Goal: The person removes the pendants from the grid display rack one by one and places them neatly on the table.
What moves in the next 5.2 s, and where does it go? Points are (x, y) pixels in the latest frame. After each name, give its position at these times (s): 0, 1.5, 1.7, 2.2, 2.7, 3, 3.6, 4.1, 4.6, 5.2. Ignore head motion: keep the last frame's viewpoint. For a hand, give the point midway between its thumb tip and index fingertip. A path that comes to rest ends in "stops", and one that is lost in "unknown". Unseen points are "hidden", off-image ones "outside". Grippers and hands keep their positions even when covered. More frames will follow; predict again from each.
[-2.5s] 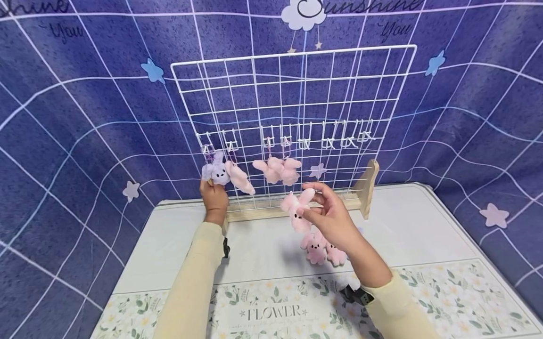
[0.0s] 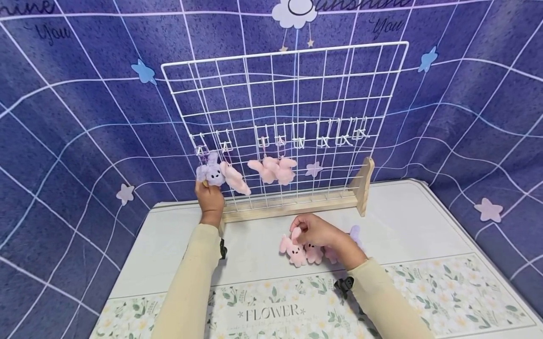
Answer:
pink plush bunny pendant: (285, 170) (285, 170) (285, 170) (275, 174) (275, 183) (279, 183) (290, 183) (290, 178) (287, 184) (282, 192)
right hand: (287, 237) (284, 181) (279, 178) (263, 178) (266, 173) (268, 169) (279, 164) (278, 157) (274, 170) (271, 192)

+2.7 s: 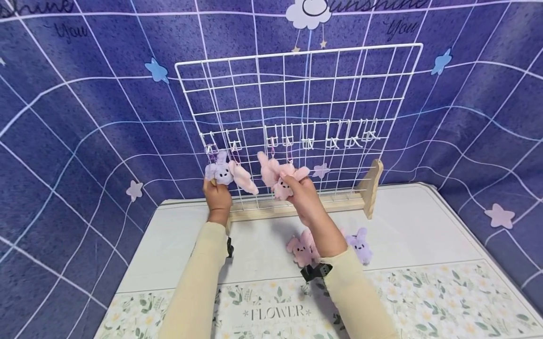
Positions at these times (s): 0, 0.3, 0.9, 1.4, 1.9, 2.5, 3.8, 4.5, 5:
pink plush bunny pendant: (286, 183) (290, 183) (301, 183) (302, 178) (301, 184) (293, 192) (289, 203) (281, 219) (280, 236)
right hand: (274, 173) (277, 169) (288, 165) (288, 157) (284, 170) (280, 192) (283, 196) (278, 212) (275, 227)

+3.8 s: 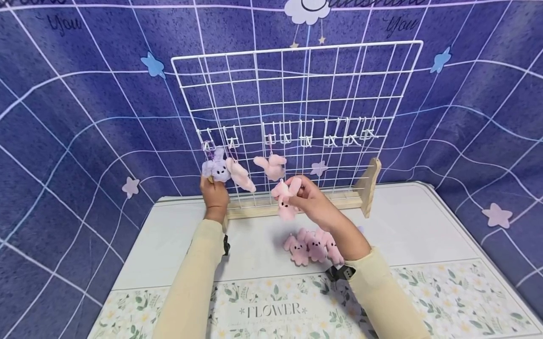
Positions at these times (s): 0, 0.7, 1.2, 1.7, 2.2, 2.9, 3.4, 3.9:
pink plush bunny pendant: (286, 201) (278, 217) (277, 234) (277, 242) (280, 250) stops
right hand: (280, 194) (275, 210) (272, 225) (274, 233) (276, 239) stops

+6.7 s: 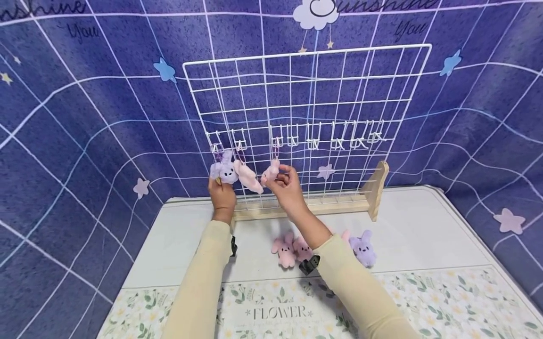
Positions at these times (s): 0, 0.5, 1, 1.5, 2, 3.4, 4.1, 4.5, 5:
pink plush bunny pendant: (271, 173) (273, 179) (274, 190) (274, 190) (276, 190) (273, 201) (266, 212) (264, 228) (267, 245)
right hand: (265, 173) (267, 170) (266, 172) (269, 175) (272, 172) (266, 188) (257, 209) (255, 228) (261, 242)

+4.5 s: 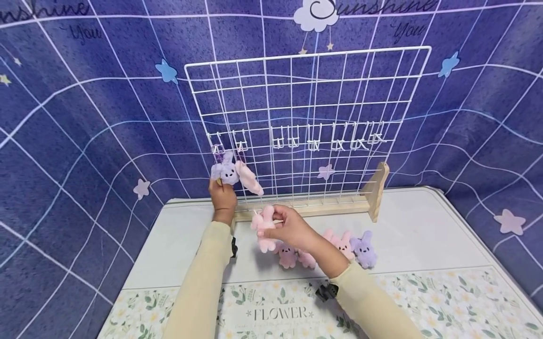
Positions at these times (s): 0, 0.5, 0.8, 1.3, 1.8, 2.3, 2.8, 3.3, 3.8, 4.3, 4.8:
pink plush bunny pendant: (265, 229) (268, 246) (269, 249) stops
right hand: (255, 228) (261, 242) (261, 245) (261, 247) (261, 249) (263, 250) (260, 251) (261, 247) (256, 227) (252, 197) (254, 184)

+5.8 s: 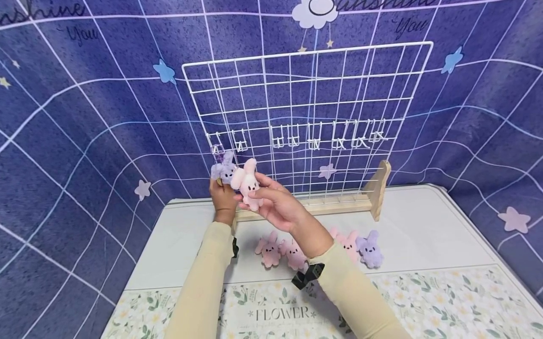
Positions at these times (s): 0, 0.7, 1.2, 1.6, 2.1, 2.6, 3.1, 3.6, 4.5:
pink plush bunny pendant: (248, 185) (255, 193) (261, 208) (259, 217) (258, 226) (256, 237) (255, 244) (256, 249) (261, 256)
right hand: (241, 185) (244, 183) (251, 200) (251, 208) (251, 216) (247, 224) (247, 232) (248, 237) (254, 245)

